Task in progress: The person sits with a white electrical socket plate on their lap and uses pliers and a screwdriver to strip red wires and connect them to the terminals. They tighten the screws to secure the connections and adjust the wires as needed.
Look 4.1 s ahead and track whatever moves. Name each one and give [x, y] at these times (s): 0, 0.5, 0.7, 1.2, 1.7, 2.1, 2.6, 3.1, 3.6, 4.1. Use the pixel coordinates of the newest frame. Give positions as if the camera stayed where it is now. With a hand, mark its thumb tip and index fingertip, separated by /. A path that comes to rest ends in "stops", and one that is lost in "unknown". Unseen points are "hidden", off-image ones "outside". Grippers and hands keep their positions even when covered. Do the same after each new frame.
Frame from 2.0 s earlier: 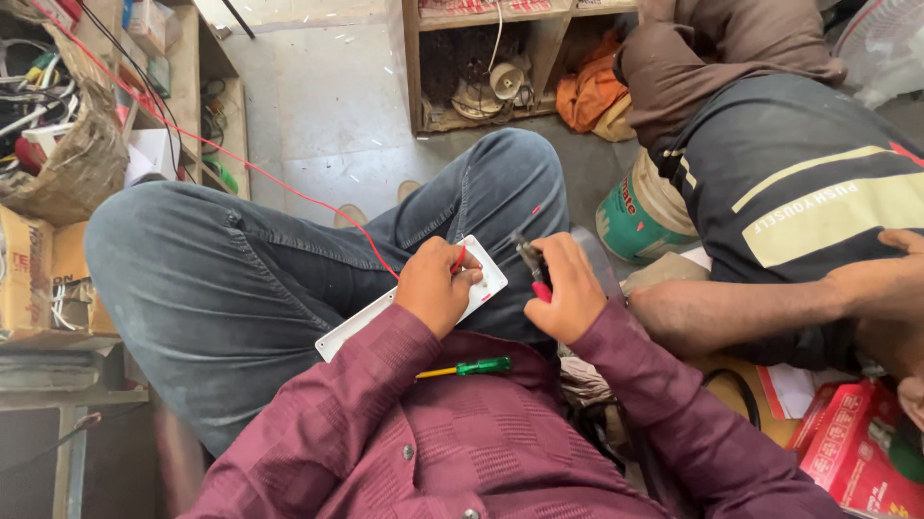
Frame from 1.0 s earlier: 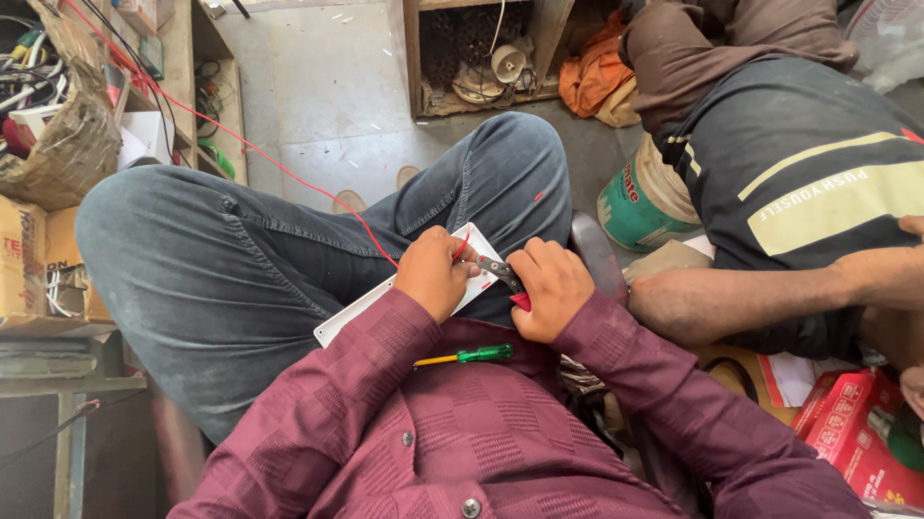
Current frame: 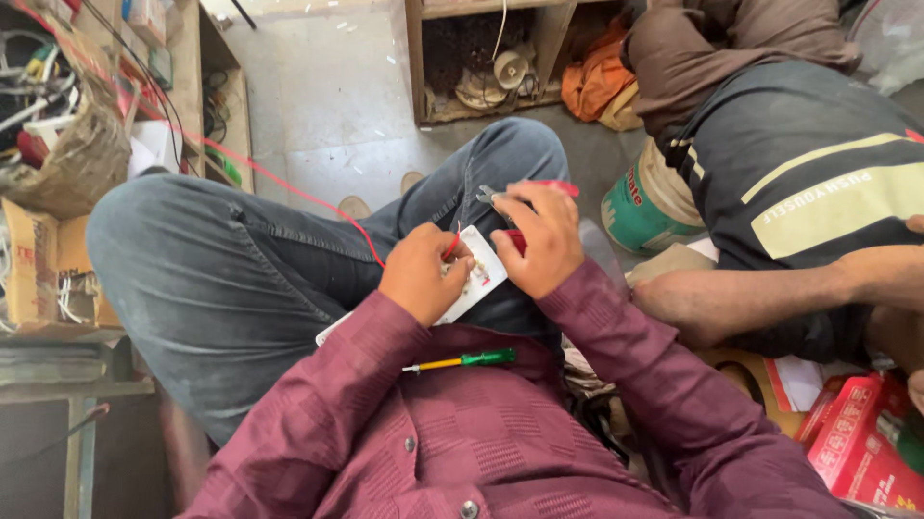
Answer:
white socket plate: [413, 287] [431, 298] [431, 300] [430, 300] [424, 307] stops
long red wire: [243, 159] [252, 141] [251, 136] [249, 150] [246, 142] [247, 130] [250, 142] [248, 139] [249, 126] [251, 147]
left hand: [469, 263]/[461, 259] [449, 259]/[451, 242] [447, 266]/[453, 251] [454, 274]/[445, 268] [457, 261]/[440, 265] [449, 272]/[448, 259] [458, 265]/[441, 271] [452, 269]/[444, 267] [436, 271]/[444, 264] [452, 258]/[441, 263]
right hand: [494, 238]/[498, 210] [465, 274]/[469, 269] [464, 275]/[467, 269] [463, 273]/[466, 269] [464, 276]/[463, 266] [462, 275]/[463, 269] [463, 277]/[461, 265] [460, 275]/[461, 265] stops

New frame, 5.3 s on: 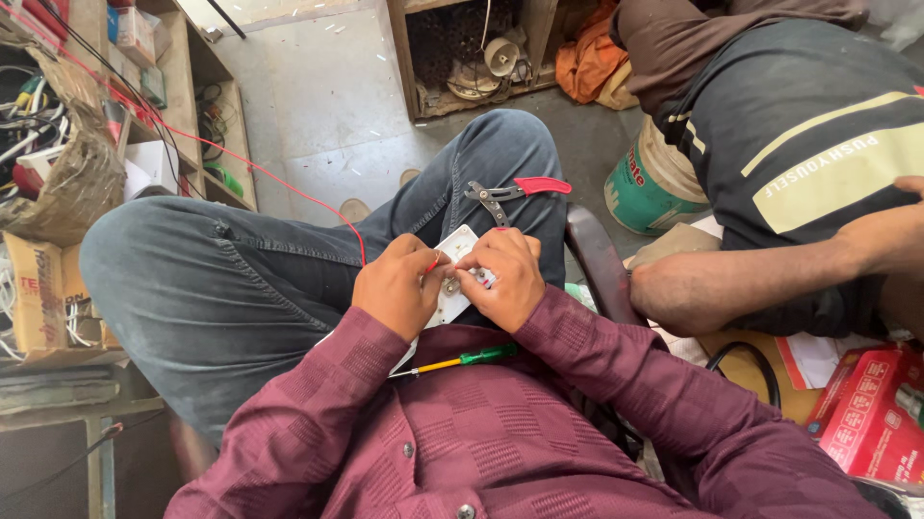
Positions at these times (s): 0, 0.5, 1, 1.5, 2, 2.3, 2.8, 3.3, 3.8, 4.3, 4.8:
white socket plate: [427, 303] [431, 302] [408, 291] [405, 294] [405, 298] stops
long red wire: [243, 159] [243, 174] [246, 147] [244, 149] [257, 159] stops
small green and yellow screwdriver: [459, 360] [459, 360] [459, 360] [459, 360] [459, 360] [459, 360] [459, 360] [459, 360] [459, 360] [460, 367] [478, 358]
left hand: [447, 268]/[446, 264] [458, 259]/[448, 252] [458, 267]/[460, 241] [470, 278]/[463, 274] [467, 283]/[462, 279] [469, 285]/[460, 284] [467, 284]/[460, 282] [466, 285]/[455, 282] stops
right hand: [458, 276]/[465, 271] [470, 269]/[476, 264] [473, 269]/[474, 259] [485, 267]/[480, 262] [490, 267]/[479, 259] [485, 274]/[484, 266] [486, 273]/[477, 267] [476, 280]/[474, 269] [481, 278]/[472, 269] [496, 359]/[496, 341] [508, 362]/[500, 342]

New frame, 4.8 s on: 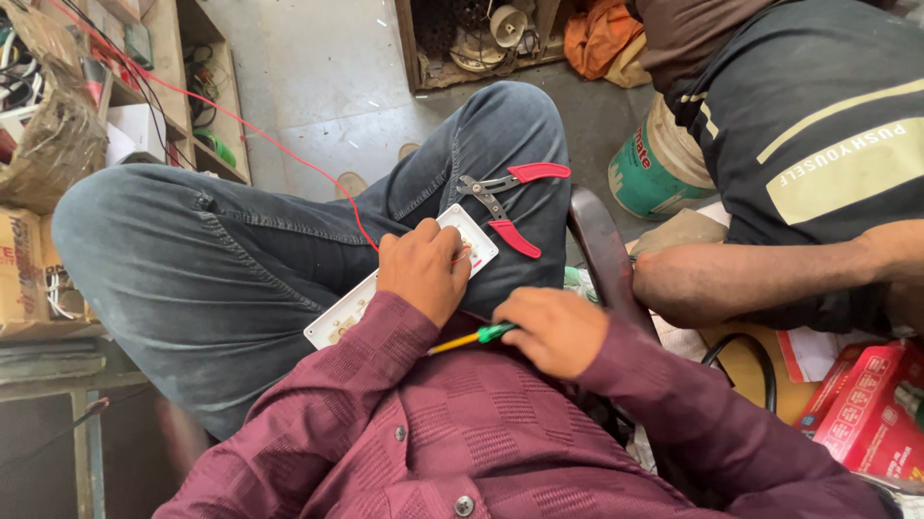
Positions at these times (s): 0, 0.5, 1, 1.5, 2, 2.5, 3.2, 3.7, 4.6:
white socket plate: [400, 278] [405, 275] [412, 273] [413, 273] [414, 272] [416, 270] [417, 268] [415, 267] [415, 260]
small green and yellow screwdriver: [479, 336] [529, 232] [503, 227] [474, 235] [448, 245] [457, 248] [465, 242] [464, 237] [553, 286]
left hand: [467, 255]/[453, 256] [477, 255]/[483, 234] [484, 246]/[491, 233] [484, 245]/[492, 232] [485, 245]/[493, 229] [486, 248]/[493, 231] [485, 242]/[495, 227] [485, 246]/[492, 229] [491, 247]/[504, 219]
right hand: [508, 341]/[500, 321] [568, 231]/[561, 213] [557, 211]/[552, 193] [535, 216]/[532, 199] [514, 230]/[507, 207] [519, 231]/[517, 206] [529, 222]/[538, 205] [507, 203]/[529, 197] [645, 243]/[643, 226]

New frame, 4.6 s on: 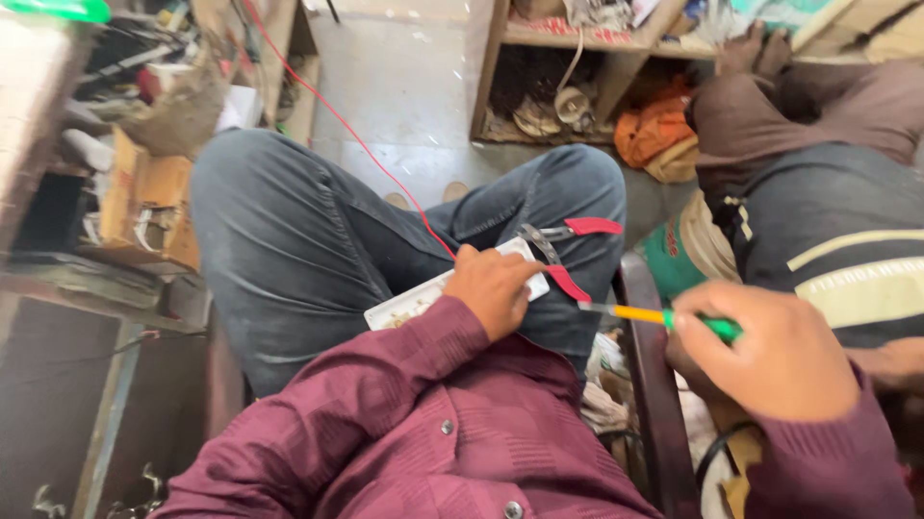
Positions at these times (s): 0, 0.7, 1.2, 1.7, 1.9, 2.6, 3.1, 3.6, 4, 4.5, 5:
long red wire: [346, 127] [251, 81] [263, 86] [308, 117] [335, 93] [321, 68] [355, 141] [406, 138] [393, 163] [371, 184] [378, 185]
small green and yellow screwdriver: [664, 317] [463, 362] [477, 348] stops
left hand: [524, 294]/[542, 272] [464, 266]/[464, 256] [449, 260]/[453, 234] [456, 277]/[460, 271] [450, 283]/[456, 274] [445, 298]/[445, 274] [435, 294]/[442, 282] [443, 313]/[448, 293] [431, 316]/[427, 305] [398, 350]/[399, 326] [396, 350]/[394, 340]
right hand: [682, 322]/[681, 307] [532, 303]/[528, 293] [567, 247]/[578, 182] [460, 276]/[436, 286] [459, 291]/[475, 286] [473, 296]/[468, 276] [472, 295]/[477, 285] [469, 303]/[470, 293] [467, 316]/[466, 297] [441, 339]/[440, 332] [439, 343]/[433, 337]

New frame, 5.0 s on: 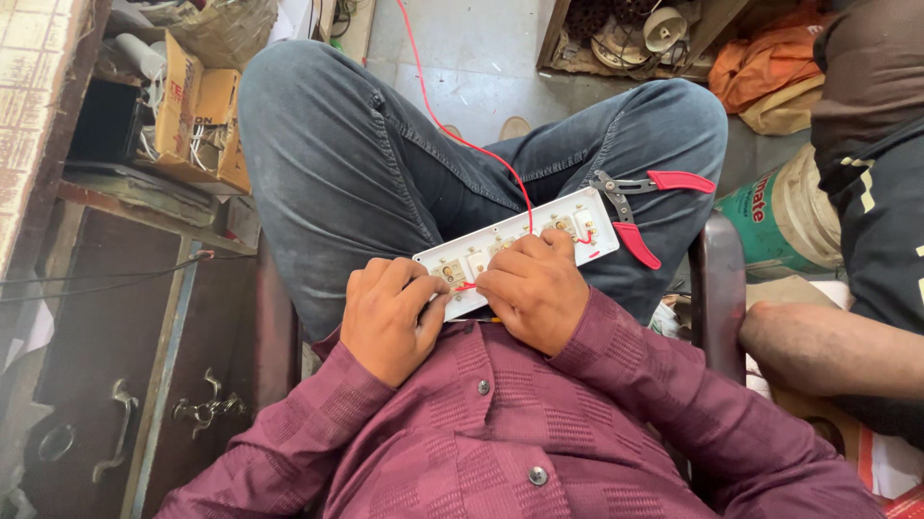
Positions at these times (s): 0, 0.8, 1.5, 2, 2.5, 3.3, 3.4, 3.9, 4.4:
long red wire: [440, 127] [437, 119] [421, 97] [415, 108] [411, 102] [389, 88] [392, 87] [403, 87] [415, 106]
small green and yellow screwdriver: [494, 320] [494, 320] [494, 320] [494, 320] [494, 320] [550, 318] [549, 317] [748, 249] [705, 217]
left hand: [444, 299]/[443, 290] [484, 290]/[488, 251] [531, 270]/[521, 268] [535, 264]/[526, 260] [539, 266]/[533, 258] [541, 268]/[534, 260] [544, 267]/[537, 259] [558, 256]/[561, 240] [564, 249]/[568, 244]
right hand: [486, 296]/[482, 291] [576, 244]/[584, 237] [560, 254]/[567, 243] [564, 252]/[555, 245] [562, 253]/[559, 245] [563, 316]/[572, 302] [564, 340]/[559, 313] [755, 269]/[759, 248] [691, 236]/[689, 218]

